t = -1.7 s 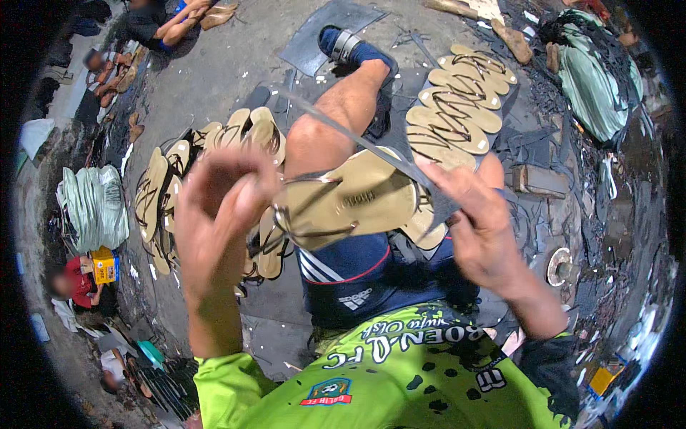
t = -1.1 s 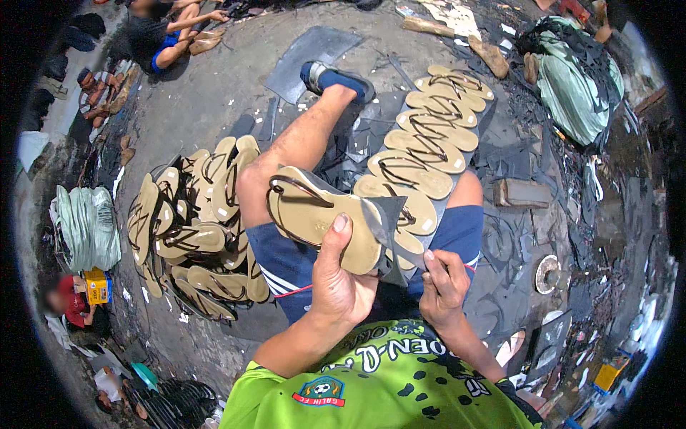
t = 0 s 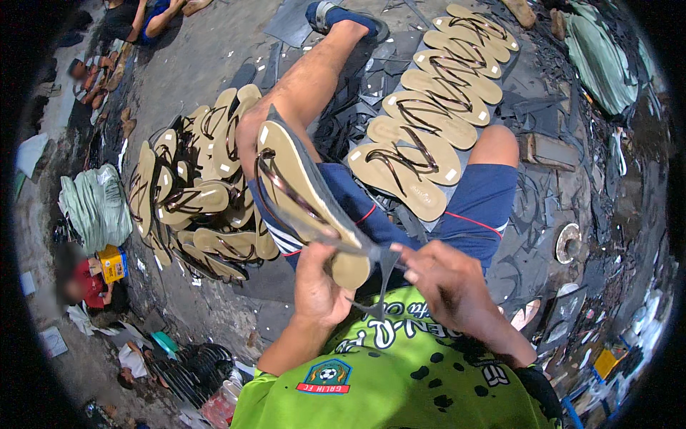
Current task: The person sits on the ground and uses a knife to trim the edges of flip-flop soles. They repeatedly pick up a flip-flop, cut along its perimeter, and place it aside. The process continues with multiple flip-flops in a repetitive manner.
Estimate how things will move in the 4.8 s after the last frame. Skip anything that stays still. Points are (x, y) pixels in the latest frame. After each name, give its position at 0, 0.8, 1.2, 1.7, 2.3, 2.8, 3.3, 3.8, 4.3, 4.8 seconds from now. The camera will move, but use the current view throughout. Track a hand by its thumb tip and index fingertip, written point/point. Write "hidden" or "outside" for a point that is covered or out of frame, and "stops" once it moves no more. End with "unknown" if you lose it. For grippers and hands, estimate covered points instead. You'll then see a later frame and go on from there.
long-bladed knife: (359, 250) (343, 231) (350, 228) (375, 76) (364, 211) (366, 194) (351, 201) (345, 199) (372, 182) (428, 229)
tan flip-flop with brown straps: (311, 204) (326, 214) (331, 213) (335, 221) (342, 269) (354, 261) (353, 255) (370, 263) (321, 191) (341, 188)
left hand: (322, 228)/(341, 219) (326, 242)/(349, 233) (325, 237)/(355, 237) (346, 265)/(358, 251) (322, 215)/(342, 202) (347, 214)/(360, 202) (348, 221)/(360, 211) (379, 237)/(383, 220) (360, 219)/(387, 198) (377, 209)/(392, 192)
right hand: (410, 279)/(396, 250) (385, 258)/(368, 224) (397, 248)/(377, 219) (403, 121)/(399, 93) (398, 261)/(398, 226) (415, 231)/(398, 194) (427, 227)/(395, 191) (425, 209)/(394, 186) (421, 231)/(416, 185) (448, 265)/(457, 234)

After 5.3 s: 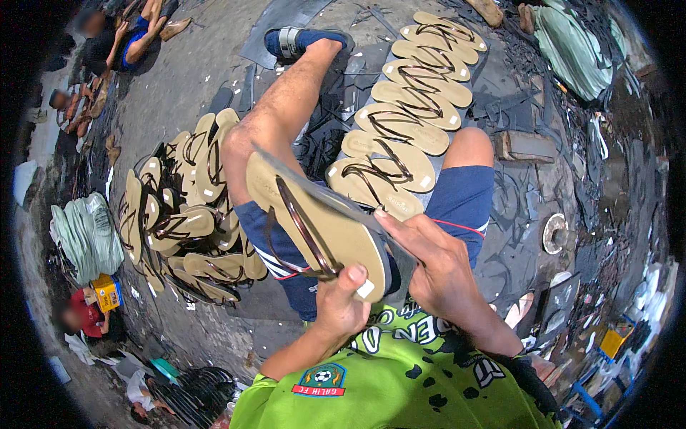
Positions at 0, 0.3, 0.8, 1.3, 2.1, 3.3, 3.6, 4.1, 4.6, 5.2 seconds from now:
long-bladed knife: (348, 209) (359, 256) (315, 224) (403, 114) (408, 190) (402, 261) (396, 254) (347, 212) (303, 174) (287, 191)
tan flip-flop with brown straps: (319, 227) (318, 233) (319, 236) (180, 233) (139, 221) stops
tan flip-flop with brown straps: (375, 190) (375, 190) (375, 190) (375, 190) (366, 175) (316, 260) (314, 257) (312, 253) (311, 255) (291, 291)
tan flip-flop with brown straps: (390, 160) (390, 160) (390, 160) (390, 160) (388, 151) (350, 193) (357, 189) (369, 189) (376, 186) (375, 218)
rubber sheet with attached flip-flops: (416, 104) (416, 104) (416, 104) (416, 104) (418, 97) (393, 130) (392, 127) (401, 123) (406, 123) (416, 132)
left hand: (359, 268)/(363, 236) (320, 280)/(347, 270) (343, 294)/(351, 260) (176, 274)/(188, 236) (384, 190)/(381, 189) (327, 258)/(344, 247) (329, 260)/(342, 244) (340, 262)/(347, 241) (344, 267)/(356, 250) (338, 329)/(341, 310)
right hand: (398, 250)/(382, 214) (405, 283)/(393, 252) (370, 251)/(352, 216) (404, 134)/(390, 126) (408, 205)/(409, 180) (421, 298)/(416, 281) (410, 288)/(408, 282) (358, 271)/(352, 244) (332, 243)/(334, 229) (306, 222)/(313, 237)

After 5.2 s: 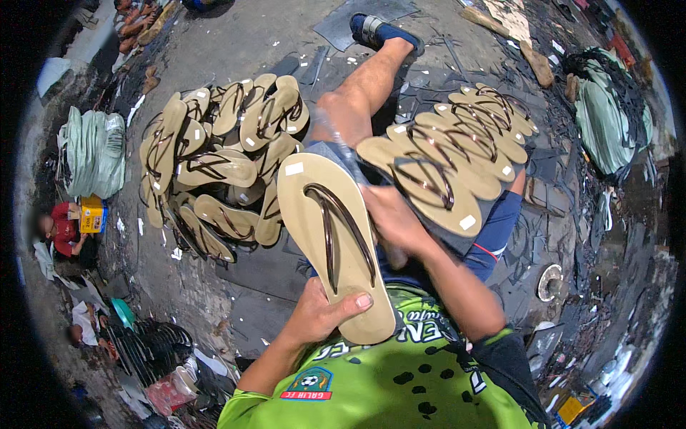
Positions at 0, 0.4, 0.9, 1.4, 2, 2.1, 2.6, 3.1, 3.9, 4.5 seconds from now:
long-bladed knife: (348, 156) (400, 174) (397, 242) (401, 265) (373, 173) (367, 167) (350, 161) (406, 197) (450, 217) (411, 219)
tan flip-flop with brown straps: (334, 245) (351, 249) (334, 242) (350, 243) (368, 225) (371, 226) (372, 229) (390, 256) (307, 132) (360, 155)
left hand: (368, 297)/(370, 282) (292, 211)/(331, 198) (300, 174)/(328, 179) (324, 173)/(354, 186) (361, 183)/(381, 185) (368, 184)/(387, 187) (369, 190)/(386, 186) (393, 223)/(406, 205) (317, 197)/(319, 173) (367, 180)/(375, 172)
right hand: (359, 188)/(353, 208) (395, 233)/(396, 235) (418, 298)/(402, 270) (435, 293)/(437, 262) (428, 209)/(419, 179) (427, 198)/(415, 171) (420, 189)/(405, 159) (473, 228)/(459, 200) (457, 227)/(454, 201) (439, 263)/(448, 231)

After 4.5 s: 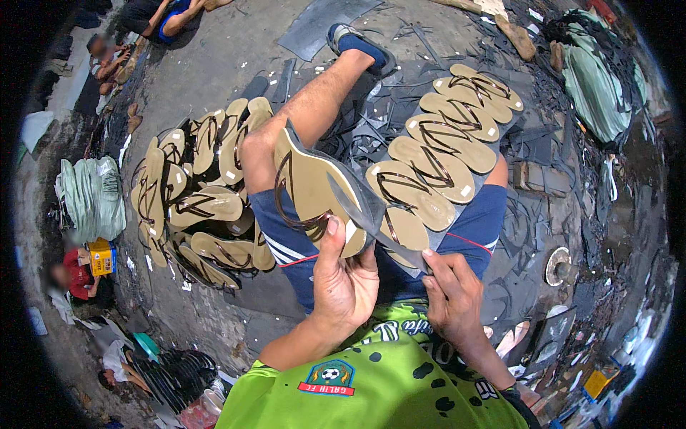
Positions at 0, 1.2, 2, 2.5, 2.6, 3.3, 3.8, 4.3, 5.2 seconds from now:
long-bladed knife: (388, 242) (336, 226) (319, 173) (377, 118) (373, 137) (380, 263) (357, 203) (335, 194) (377, 238)
tan flip-flop with brown straps: (319, 193) (323, 217) (325, 220) (353, 232) (348, 243) (322, 270) (323, 241) (340, 215) (292, 187)
left hand: (328, 220)/(338, 207) (332, 277)/(345, 256) (340, 293)/(353, 264) (372, 324)/(368, 276) (328, 281)/(333, 243) (295, 211)/(330, 212) (335, 212)/(359, 222) (374, 235)/(393, 222) (310, 206)/(330, 193)
right hand: (423, 281)/(426, 252) (377, 255)/(366, 226) (350, 200)/(345, 175) (363, 200)/(381, 208) (360, 220)/(376, 224) (412, 279)/(409, 255) (411, 238)/(394, 203) (394, 200)/(375, 190) (413, 264)/(414, 237)

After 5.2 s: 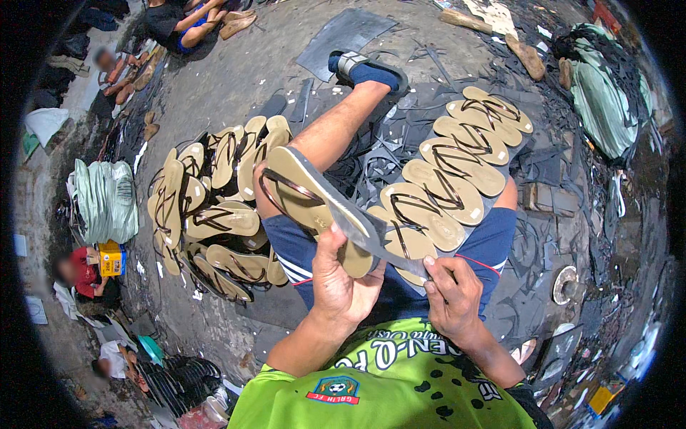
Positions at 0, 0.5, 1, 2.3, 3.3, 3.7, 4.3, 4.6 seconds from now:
long-bladed knife: (391, 258) (383, 238) (379, 262) (486, 241) (433, 286) (379, 233) (311, 168) (331, 185)
tan flip-flop with brown straps: (318, 211) (330, 221) (328, 227) (225, 198) stops
tan flip-flop with brown straps: (405, 245) (405, 245) (405, 245) (401, 242) (364, 271) (361, 264) (360, 264) (358, 273)
rubber sheet with attached flip-flops: (461, 172) (461, 172) (461, 172) (459, 171) (445, 181) (442, 180) (444, 186) (454, 172)
left hand: (331, 227)/(349, 216) (350, 239)/(361, 226) (349, 261)/(366, 248) (385, 250)/(391, 249) (359, 263)/(374, 251) (358, 264)/(372, 252) (365, 272)/(373, 264) (363, 282)/(375, 273)
right hand: (425, 283)/(426, 258) (419, 274)/(416, 242) (421, 292)/(413, 258) (487, 250)/(472, 239) (438, 318)/(440, 305) (411, 295)/(417, 284) (370, 245)/(374, 225) (352, 213)/(363, 204)

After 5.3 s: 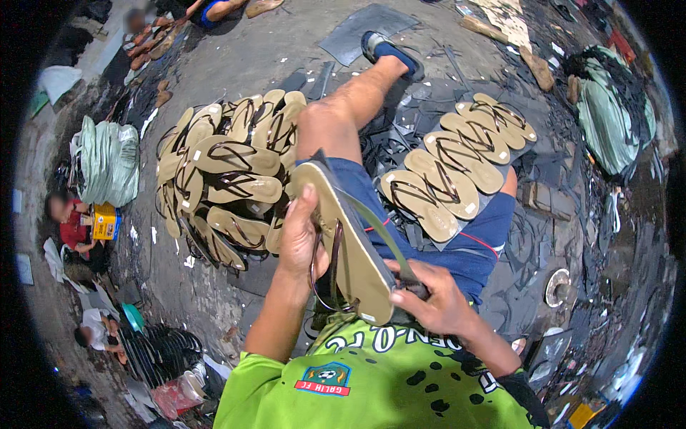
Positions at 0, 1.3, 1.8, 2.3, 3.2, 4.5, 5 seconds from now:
long-bladed knife: (392, 247) (377, 181) (377, 164) (440, 206) (405, 208) (394, 248) (357, 157)
tan flip-flop with brown straps: (343, 245) (367, 231) (379, 222) (266, 141) (356, 177) (361, 202) (361, 197)
left hand: (297, 186)/(327, 181) (371, 195)/(390, 203) (388, 198)/(404, 203) (285, 160)/(296, 149) (359, 197)/(375, 198) (345, 216)/(369, 223) (348, 211)/(376, 210)
right hand: (391, 299)/(388, 261) (432, 209)/(416, 178) (420, 172)/(402, 164) (443, 221)/(439, 192) (437, 243)/(431, 209) (424, 272)/(415, 243) (387, 191)/(383, 160)

